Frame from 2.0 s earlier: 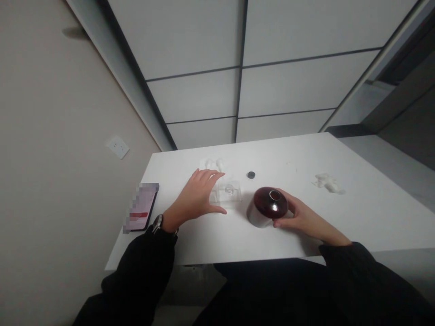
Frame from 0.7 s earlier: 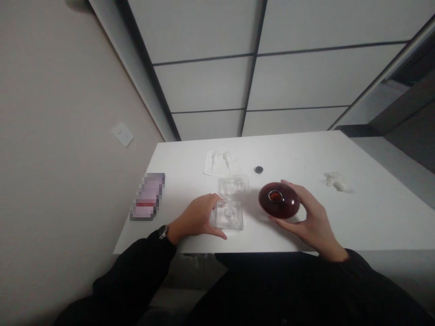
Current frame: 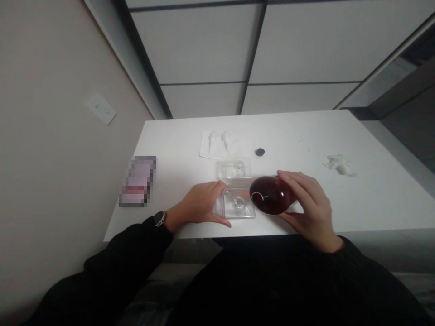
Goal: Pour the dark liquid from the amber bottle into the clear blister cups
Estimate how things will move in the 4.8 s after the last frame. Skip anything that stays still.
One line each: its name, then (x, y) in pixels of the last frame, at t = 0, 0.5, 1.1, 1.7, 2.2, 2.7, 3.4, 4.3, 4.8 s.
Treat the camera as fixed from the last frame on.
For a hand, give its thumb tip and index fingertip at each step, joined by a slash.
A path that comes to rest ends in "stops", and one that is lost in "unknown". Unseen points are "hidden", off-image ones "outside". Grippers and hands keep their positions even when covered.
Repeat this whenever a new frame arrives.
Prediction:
amber bottle: (273, 195) (277, 192) (279, 190) (284, 190) (285, 189) (286, 188) (289, 187) (292, 186) (296, 185)
right hand: (268, 200)/(281, 173) (274, 195)/(276, 179) (278, 194)/(278, 181) (279, 194)/(278, 182) (280, 194)/(277, 181) (284, 193)/(275, 181) (287, 191)/(275, 182) (291, 192)/(279, 184) (291, 193)/(278, 185)

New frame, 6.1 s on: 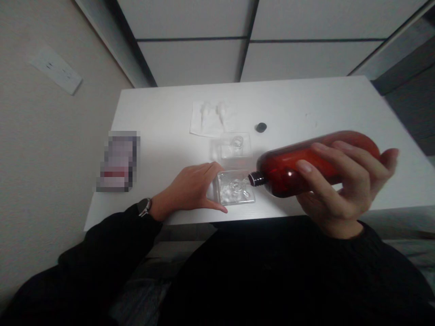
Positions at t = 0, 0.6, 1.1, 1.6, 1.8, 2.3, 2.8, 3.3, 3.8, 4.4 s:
amber bottle: (316, 164) (318, 163) (321, 163) (321, 163) (321, 162) (309, 166) (288, 163) (300, 160) (305, 153) (296, 154)
clear square container: (235, 187) (234, 187) (235, 187) (235, 187) (234, 188) (235, 187) (212, 185) (195, 154) (216, 146) (213, 172)
clear square container: (230, 147) (230, 147) (230, 147) (230, 147) (230, 147) (230, 147) (230, 147) (230, 147) (236, 146) (246, 169)
left hand: (226, 213)/(220, 178) (226, 212)/(220, 178) (226, 213)/(221, 177) (226, 212)/(221, 177) (227, 213)/(221, 177) (227, 212)/(221, 178) (209, 203)/(207, 175) (194, 168)/(187, 126) (227, 163)/(232, 122) (194, 108)/(204, 116)
right hand: (302, 173)/(293, 166) (303, 176)/(293, 168) (307, 174)/(291, 168) (305, 173)/(289, 170) (305, 172)/(290, 171) (295, 174)/(292, 166) (272, 175)/(305, 138) (277, 173)/(322, 137) (284, 165)/(329, 128) (287, 160)/(306, 132)

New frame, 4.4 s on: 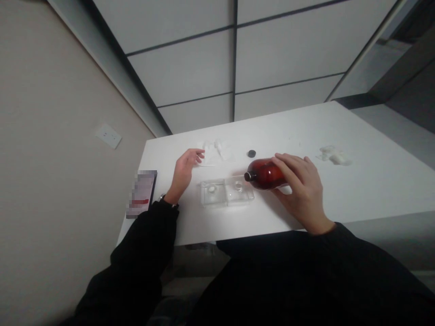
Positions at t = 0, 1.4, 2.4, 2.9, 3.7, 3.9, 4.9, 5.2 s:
amber bottle: (273, 173) (277, 169) (281, 166) (282, 166) stops
left hand: (194, 151)/(204, 153) (205, 163)/(235, 179) (193, 149)/(219, 163) (192, 148)/(217, 161) (193, 150)/(216, 161) (193, 149)/(217, 161) (193, 149)/(217, 162) (194, 151)/(219, 165)
right hand: (272, 179)/(271, 157) (277, 177)/(262, 161) (277, 176)/(260, 163) (279, 175)/(261, 163) (279, 175)/(261, 165) (278, 175)/(260, 164) (280, 174)/(257, 166) (279, 173)/(256, 166)

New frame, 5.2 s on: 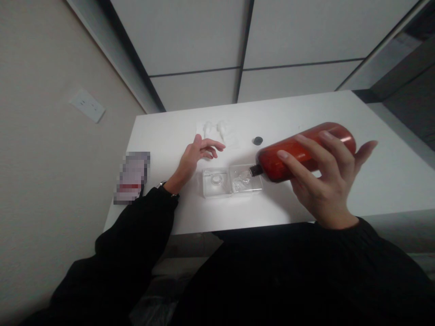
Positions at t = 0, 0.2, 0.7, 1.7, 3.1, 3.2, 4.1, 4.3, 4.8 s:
amber bottle: (306, 152) (306, 152) (307, 150) (308, 147) (292, 140) (291, 139) (285, 138) stops
left hand: (197, 130)/(223, 150) (201, 136)/(227, 161) (200, 135)/(227, 160) (198, 134)/(225, 155) stops
right hand: (293, 163)/(276, 153) (292, 163)/(279, 153) (291, 161)/(275, 153) (287, 162)/(268, 152) (283, 153)/(246, 159) (284, 152)/(244, 162) (277, 151)/(239, 160) (266, 160)/(240, 161) (276, 154)/(239, 161)

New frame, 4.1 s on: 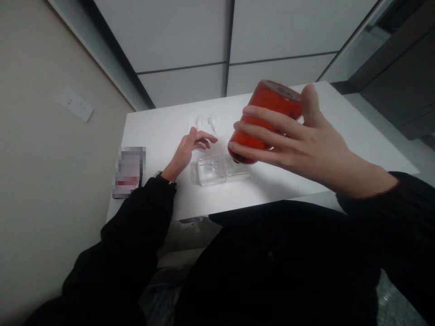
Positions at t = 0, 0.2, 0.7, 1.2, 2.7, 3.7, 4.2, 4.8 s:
amber bottle: (265, 121) (266, 120) (268, 121) (285, 127) (254, 141) stops
black bottle cap: (245, 130) (245, 130) (245, 130) (245, 130) hidden (262, 120) stops
left hand: (193, 124)/(216, 142) (193, 124)/(215, 142) (193, 124)/(215, 143) (193, 124)/(215, 141) (180, 114)/(182, 110) (185, 118)/(192, 117) (185, 116)/(194, 118) (185, 116)/(195, 121)
right hand: (259, 133)/(228, 144) (251, 142)/(229, 145) (258, 136)/(228, 144) (273, 142)/(263, 122) (245, 140)/(238, 132) (258, 128)/(261, 119) (261, 128)/(269, 111) (260, 129)/(263, 116)

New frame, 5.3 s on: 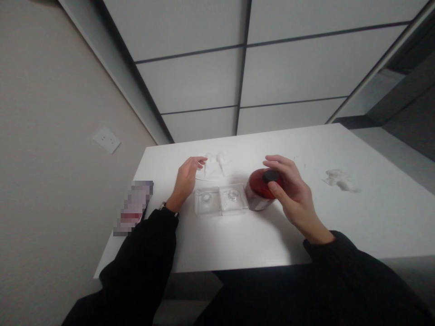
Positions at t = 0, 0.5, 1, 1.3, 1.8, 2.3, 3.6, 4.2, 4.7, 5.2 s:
white pump head: (209, 158) (209, 158) (209, 158) (206, 152) (202, 143) (197, 184) (205, 196) stops
left hand: (195, 158)/(206, 161) (197, 159)/(208, 162) (198, 159)/(209, 163) (200, 162)/(202, 157) (208, 149)/(206, 141) (205, 188)/(198, 174) (221, 212)/(211, 192) (220, 211)/(210, 189) (221, 211)/(212, 193) (218, 207)/(209, 189)
right hand: (268, 182)/(264, 169) (271, 181)/(256, 173) (267, 180)/(257, 175) (304, 177)/(276, 155) (299, 168)/(280, 164) (297, 169)/(281, 170) (293, 170)/(280, 171) (291, 170)/(279, 169) stops

